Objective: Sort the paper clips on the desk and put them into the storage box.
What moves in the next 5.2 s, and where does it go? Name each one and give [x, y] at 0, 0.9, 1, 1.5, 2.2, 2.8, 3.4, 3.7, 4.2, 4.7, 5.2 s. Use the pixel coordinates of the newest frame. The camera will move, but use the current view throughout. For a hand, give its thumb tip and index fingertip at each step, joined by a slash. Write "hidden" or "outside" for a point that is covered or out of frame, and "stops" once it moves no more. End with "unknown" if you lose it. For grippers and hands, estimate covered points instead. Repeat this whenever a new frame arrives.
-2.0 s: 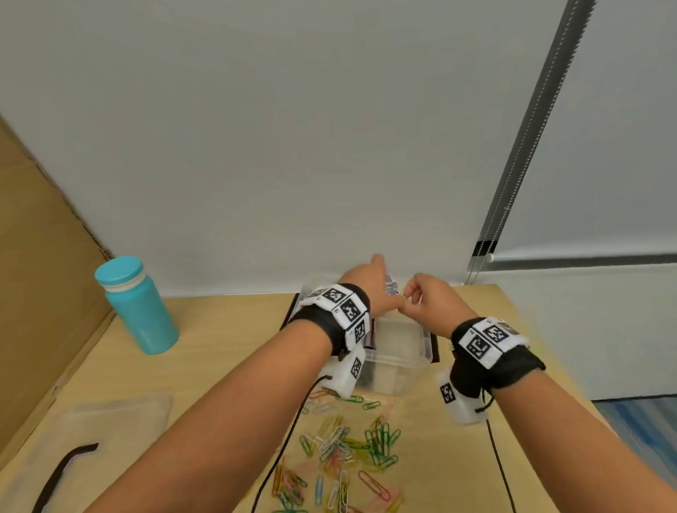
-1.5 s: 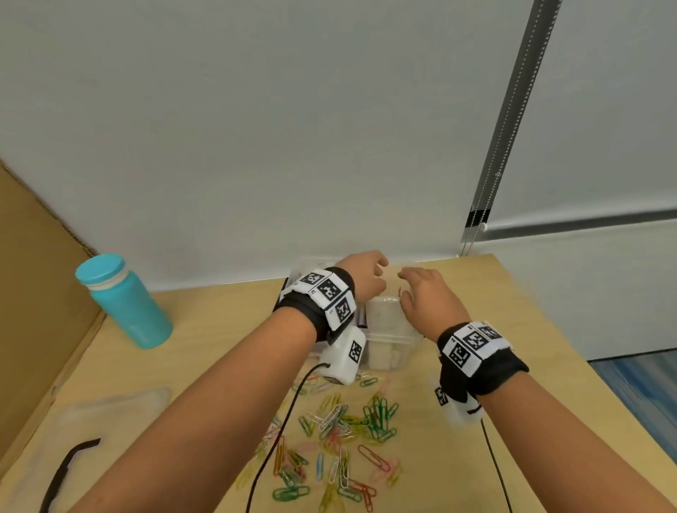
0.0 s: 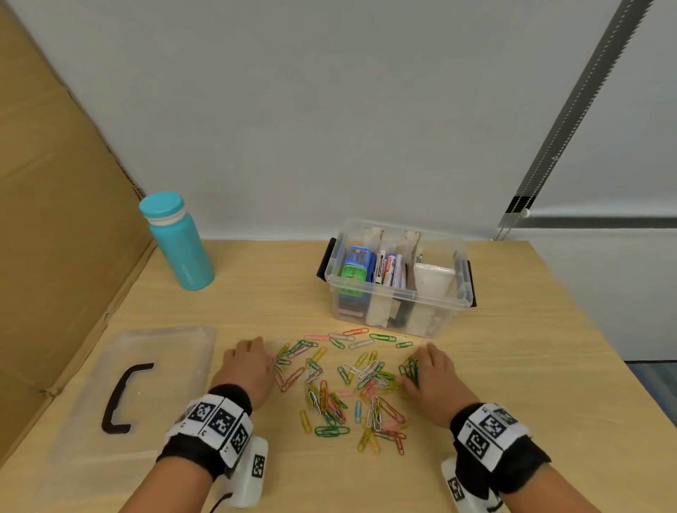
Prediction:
pile of colored paper clips: [351, 393] [340, 393] [343, 393] [340, 398] [363, 409] [363, 409] [363, 409] [363, 409] [363, 409] [363, 409] [359, 400]
bunch of multicolored paper clips: hidden hidden hidden hidden [320, 359] [321, 346] [439, 259] hidden hidden hidden hidden
left hand: [272, 359]/[264, 337] [289, 382]/[301, 355] [282, 358]/[287, 326] [324, 384]/[320, 346] [325, 372]/[333, 363] [322, 358]/[326, 355] [445, 264]/[444, 258] [436, 284]/[437, 279] [371, 299]/[380, 276] [328, 451]/[346, 387] [329, 393]/[339, 384]
right hand: [398, 373]/[419, 347] [380, 371]/[370, 354] [378, 355]/[367, 338] [355, 389]/[355, 362] [404, 322]/[396, 310] [432, 281]/[423, 280] [459, 299]/[456, 276] [459, 299]/[457, 275] [456, 302]/[463, 273] [391, 461]/[393, 392] [397, 395]/[384, 395]

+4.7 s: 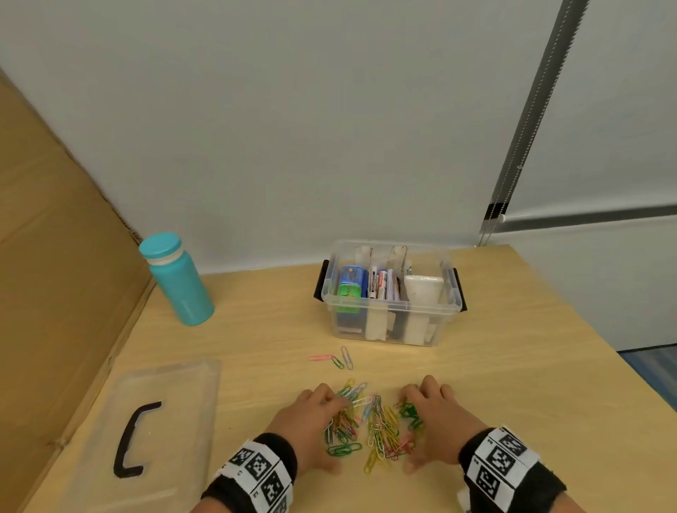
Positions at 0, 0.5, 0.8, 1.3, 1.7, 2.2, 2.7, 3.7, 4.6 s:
pile of colored paper clips: [372, 425] [368, 416] [364, 419] [370, 424] [370, 424] [370, 424] [370, 424] [359, 418] [363, 416]
bunch of pink and green paper clips: hidden hidden [343, 409] [334, 376] [330, 376] [425, 276] hidden hidden hidden
left hand: [342, 468]/[354, 403] [337, 410]/[346, 401] [338, 397]/[344, 397] [327, 375]/[332, 372] [324, 378]/[329, 375] [413, 279]/[414, 274] [428, 293]/[430, 294] [332, 452]/[351, 392] [327, 397]/[335, 393]
right hand: [405, 471]/[399, 402] [403, 404]/[391, 406] [409, 401]/[400, 404] [434, 294]/[430, 293] [424, 287]/[420, 295] [450, 302]/[448, 278] [455, 302]/[447, 282] [366, 462]/[375, 396] [390, 390]/[384, 382]

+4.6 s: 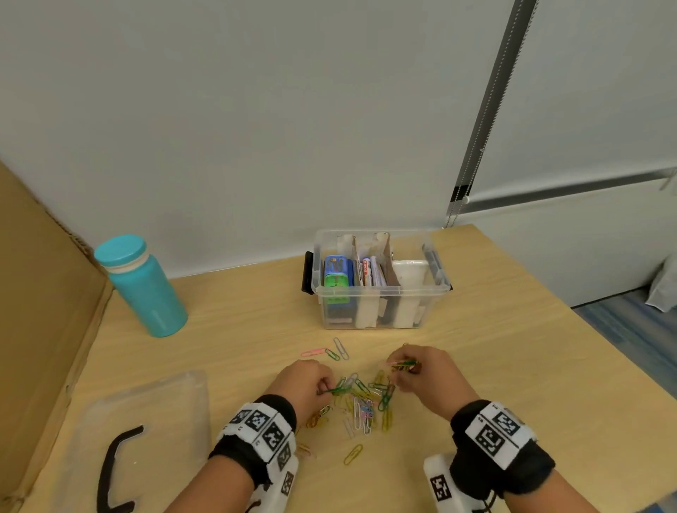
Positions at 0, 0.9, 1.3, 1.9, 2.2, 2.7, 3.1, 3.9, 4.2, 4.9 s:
bunch of green paper clips: [337, 390] [321, 376] [399, 279] hidden hidden hidden hidden hidden hidden hidden
bunch of white and blue paper clips: hidden hidden hidden hidden hidden hidden hidden [377, 381] [394, 329] [398, 273]
bunch of green and white paper clips: hidden hidden hidden hidden hidden hidden hidden [346, 387] [338, 371] [330, 367]
left hand: [329, 391]/[336, 386] [318, 386]/[323, 379] [393, 291]/[396, 282] [421, 271]/[423, 265] [374, 304]/[383, 292] [364, 395]/[349, 343] [346, 419]/[341, 370] [339, 391]/[341, 384] [337, 381]/[338, 374] [329, 380]/[328, 371]
right hand: [393, 375]/[387, 368] [430, 272]/[425, 260] [432, 300]/[436, 270] [436, 307]/[435, 280] [430, 313]/[438, 276] [372, 446]/[394, 373] [349, 423]/[365, 377] [377, 391]/[376, 393] [393, 345]/[387, 341] [411, 277]/[407, 272]

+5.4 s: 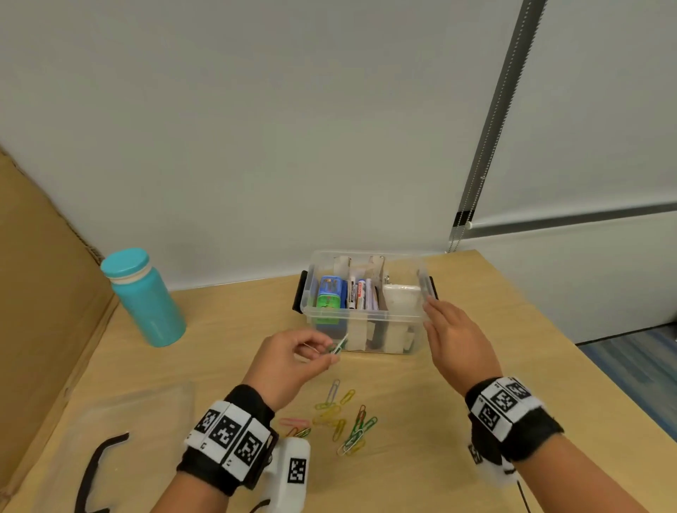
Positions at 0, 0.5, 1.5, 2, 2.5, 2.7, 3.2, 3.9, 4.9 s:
pile of colored paper clips: [342, 423] [342, 423] [324, 425] [316, 433] stops
bunch of green and white paper clips: [340, 345] [410, 293] hidden hidden hidden hidden hidden hidden hidden
bunch of red and yellow paper clips: hidden hidden [292, 436] [293, 439] [295, 431] [294, 431] [272, 409] [283, 419] [258, 404]
bunch of green, white and yellow paper clips: hidden hidden [356, 433] [334, 434] [346, 409] [354, 406] [364, 409] hidden [361, 403]
left hand: [335, 360]/[334, 347] [403, 297]/[406, 294] [295, 467]/[284, 399] [291, 455]/[296, 425] [290, 433]/[293, 425] [292, 427]/[294, 423] [277, 394]/[288, 386] [294, 436]/[286, 431] [265, 385]/[265, 397]
right hand: [427, 323]/[423, 304] [442, 359]/[425, 311] [374, 442]/[345, 391] [371, 468]/[351, 450] [349, 417]/[344, 417] [354, 406]/[343, 401] [355, 395]/[340, 399] [359, 439]/[364, 427] [342, 404]/[342, 409]

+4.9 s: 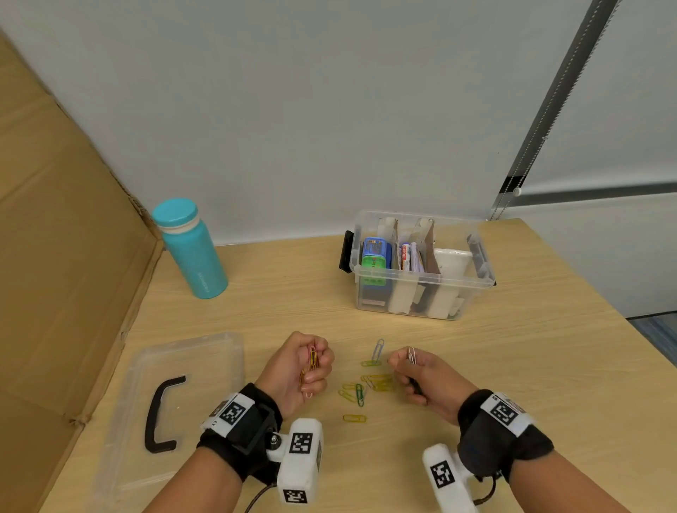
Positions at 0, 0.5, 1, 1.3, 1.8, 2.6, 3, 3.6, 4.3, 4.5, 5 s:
pile of colored paper clips: [364, 387] [365, 390] [364, 383] [364, 383] [364, 383] [364, 383] [364, 383] [358, 387] [373, 360] stops
bunch of red and yellow paper clips: [313, 356] [342, 348] [371, 340] [387, 335] hidden hidden hidden hidden hidden hidden hidden
bunch of green, white and yellow paper clips: [411, 362] [417, 370] [423, 379] [427, 383] [512, 249] hidden hidden hidden hidden hidden hidden
left hand: [318, 340]/[320, 350] [348, 407]/[350, 390] [352, 392]/[345, 389] [387, 337]/[382, 341] [455, 259]/[449, 254] [358, 309]/[363, 304] [346, 409]/[327, 394] [324, 408]/[325, 407] [342, 385]/[351, 379] [344, 387]/[347, 382] [341, 385]/[349, 386]
right hand: [391, 362]/[392, 366] [385, 382]/[382, 367] [404, 391]/[398, 375] [419, 389]/[424, 385] [494, 257]/[511, 264] [455, 266]/[447, 262] [409, 317]/[401, 314] [368, 383]/[365, 380] [390, 375]/[379, 366] [400, 367]/[395, 372] [376, 388]/[375, 385]

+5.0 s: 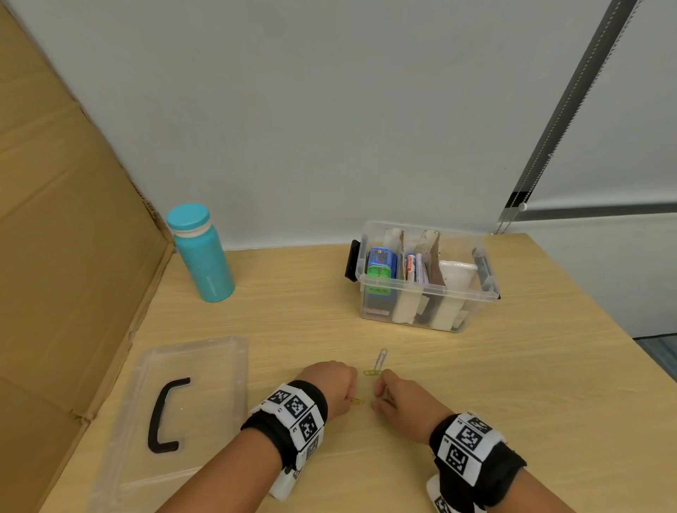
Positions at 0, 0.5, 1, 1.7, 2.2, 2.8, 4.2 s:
pile of colored paper clips: [376, 368] [376, 368] [376, 368] [387, 359] hidden hidden hidden
left hand: [344, 393]/[351, 394] [346, 369]/[354, 376] [340, 351]/[346, 349] [350, 375]/[347, 375] [335, 351]/[329, 356] [350, 345]/[345, 351] [458, 294]/[459, 259]
right hand: [378, 397]/[377, 394] [373, 396]/[383, 399] [412, 352]/[408, 359] [387, 363]/[389, 362] [415, 327]/[419, 328] [448, 278]/[450, 279] [502, 287]/[489, 267]

